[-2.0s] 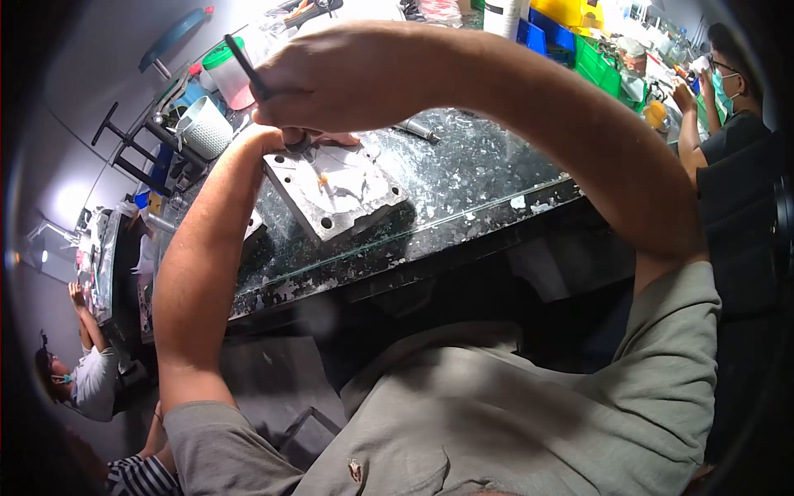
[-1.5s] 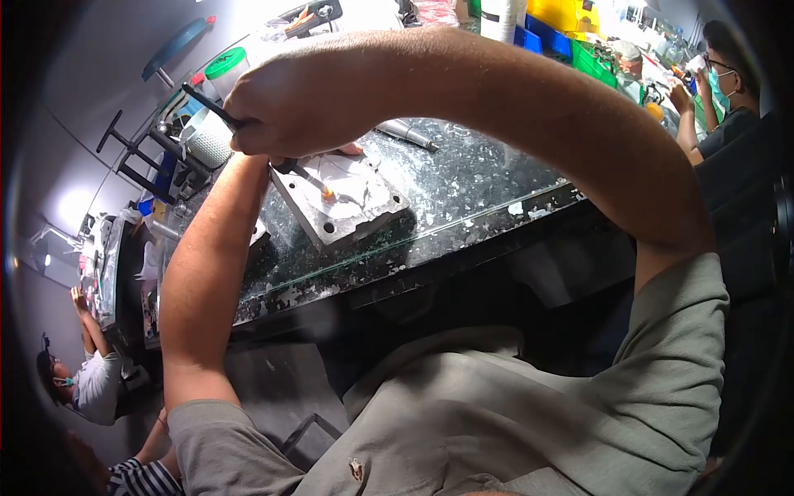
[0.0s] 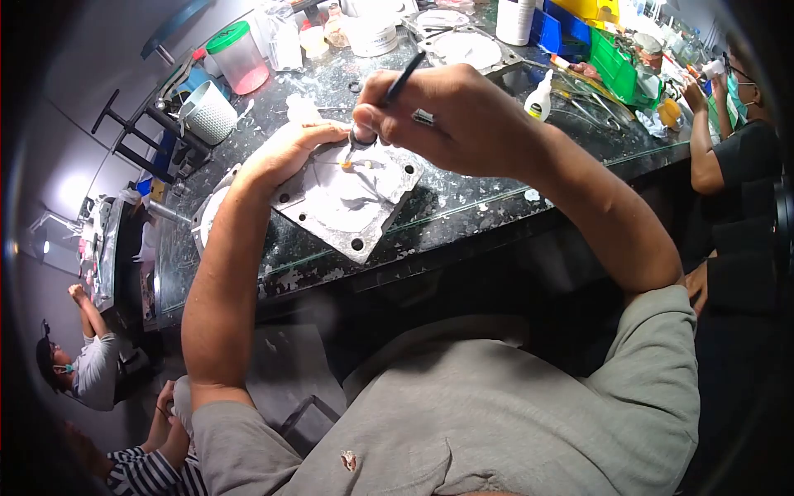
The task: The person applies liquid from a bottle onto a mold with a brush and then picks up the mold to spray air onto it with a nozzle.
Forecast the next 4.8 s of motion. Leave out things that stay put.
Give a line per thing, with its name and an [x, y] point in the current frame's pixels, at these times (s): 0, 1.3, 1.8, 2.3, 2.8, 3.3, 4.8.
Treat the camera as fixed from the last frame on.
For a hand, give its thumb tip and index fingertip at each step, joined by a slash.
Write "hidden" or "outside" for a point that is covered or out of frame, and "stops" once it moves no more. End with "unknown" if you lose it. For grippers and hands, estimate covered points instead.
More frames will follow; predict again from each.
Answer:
square metal mold with white plaster: [347, 192] [359, 195] stops
black brush with bottle cap: [376, 114] [417, 129] [431, 133] [375, 143] [362, 150] [383, 148] [467, 170]
left hand: [344, 126]/[353, 137] [329, 135]/[343, 140] [328, 136]/[343, 139] [317, 131]/[336, 136] [318, 131]/[336, 136] [317, 130]/[336, 133] [326, 127]/[343, 125]
right hand: [366, 118]/[379, 111] [410, 123]/[407, 126] [417, 129]/[418, 128] [374, 133]/[371, 138] [355, 128]/[352, 148] [375, 129]/[365, 149] [475, 149]/[452, 158]

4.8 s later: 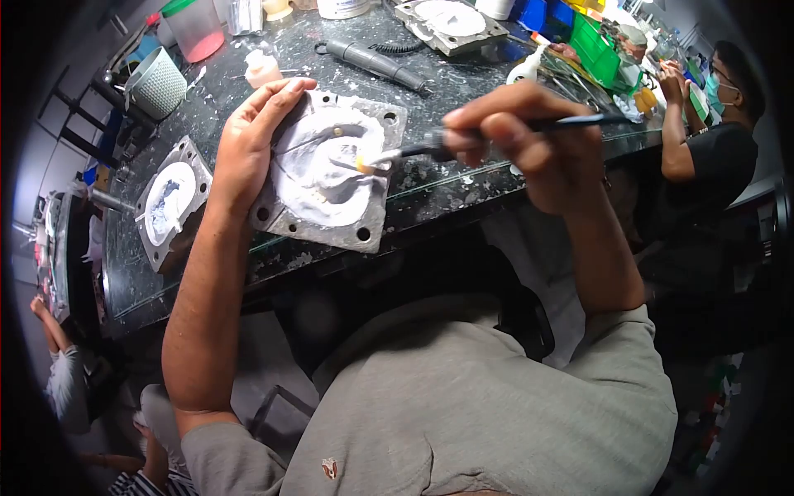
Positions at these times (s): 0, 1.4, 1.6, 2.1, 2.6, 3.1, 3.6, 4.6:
black brush with bottle cap: [481, 136] [450, 51] [451, 65] [425, 92] [388, 90] [393, 98] [429, 80] [416, 64]
right hand: [495, 112]/[461, 121] [456, 16]/[440, 47] [442, 39]/[431, 68] [407, 89]/[404, 81] [377, 81]/[376, 95] [377, 93]/[379, 101] [436, 59]/[417, 81] [395, 31]/[403, 52]

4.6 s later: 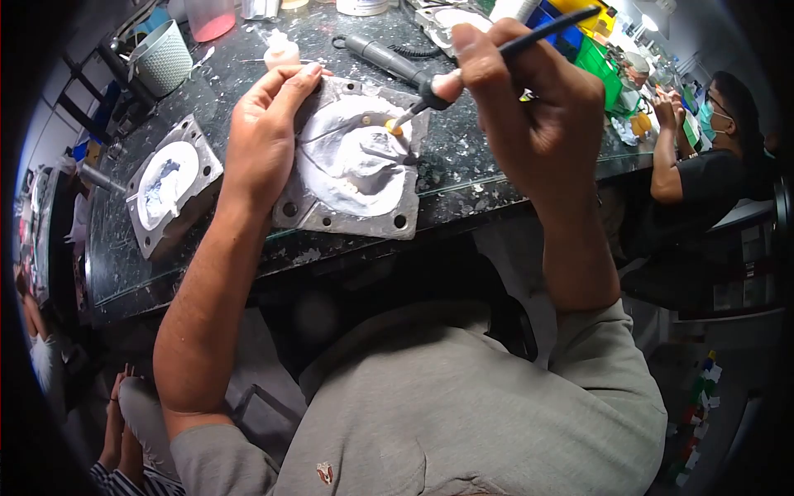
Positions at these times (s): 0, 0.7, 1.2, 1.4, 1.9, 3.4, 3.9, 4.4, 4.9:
square metal mold with white plaster: [354, 156] [354, 157] [354, 157] [354, 157] [352, 156] [365, 145] [371, 137] [357, 141] [359, 144]
black brush with bottle cap: [471, 71] [353, 51] [448, 55] [477, 87] [465, 114] outside outside stops
left hand: [310, 67]/[327, 74] [310, 66]/[329, 68] [314, 67]/[333, 69] [311, 67]/[330, 71] [310, 68]/[328, 73] [313, 67]/[322, 62] [316, 77]/[315, 81] [313, 78]/[302, 112] [313, 87]/[303, 124]
right hand: [460, 35]/[457, 57] [334, 50]/[370, 48] [435, 30]/[439, 58] [473, 56]/[457, 73] [461, 104]/[438, 100] outside outside outside outside

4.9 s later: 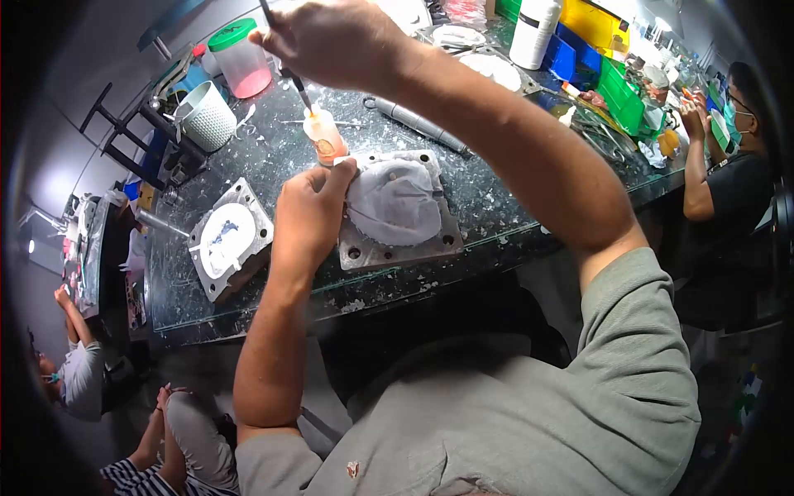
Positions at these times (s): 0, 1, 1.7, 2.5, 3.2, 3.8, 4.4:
square metal mold with white plaster: [395, 206] [379, 280] [406, 389] [410, 393] [411, 397] stops
black brush with bottle cap: [280, 50] [327, 86] hidden hidden hidden hidden hidden
metal air nozzle gun: hidden [629, 233] [564, 369] [464, 432] [464, 434] stops
left hand: [349, 159]/[344, 188] [298, 259]/[310, 217] [376, 374]/[380, 367] [414, 383]/[393, 367] [413, 388]/[394, 369] stops
right hand: [289, 35]/[298, 37] [630, 242]/[642, 241] [563, 384]/[564, 365] [460, 442]/[467, 428] [455, 445]/[463, 431] [455, 448]/[462, 432] [451, 448]/[455, 433]

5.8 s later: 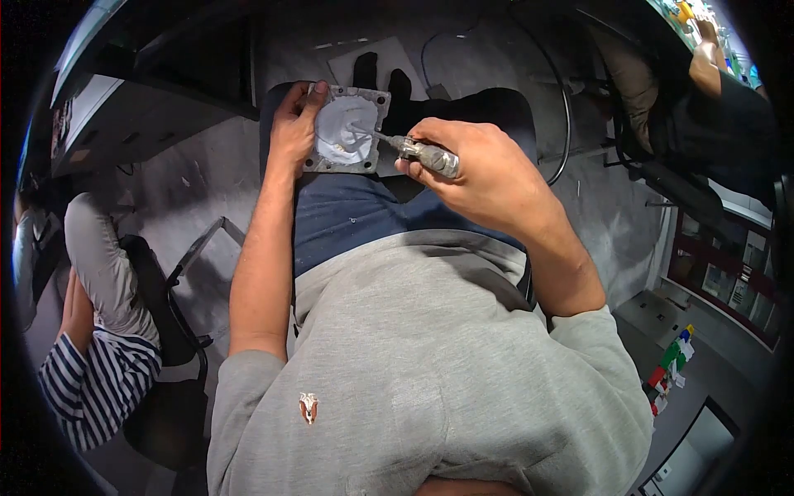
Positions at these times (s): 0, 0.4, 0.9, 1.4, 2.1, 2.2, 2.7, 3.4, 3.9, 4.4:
metal air nozzle gun: [418, 151] [407, 151] [411, 145] [395, 156] [394, 162] [402, 159] [406, 174] [409, 178] [421, 176] [433, 158]
left hand: [324, 78]/[325, 86] [323, 79]/[325, 86] [322, 79]/[326, 87] [316, 78]/[323, 87] [313, 83]/[323, 86] stops
right hand: [409, 165]/[420, 148] [394, 165]/[409, 152] [398, 157]/[410, 145] [381, 159]/[394, 149] [378, 175]/[391, 158] [386, 177]/[399, 159] [395, 191]/[405, 173] [401, 192]/[414, 180] [416, 193]/[423, 174] [426, 172]/[432, 157]

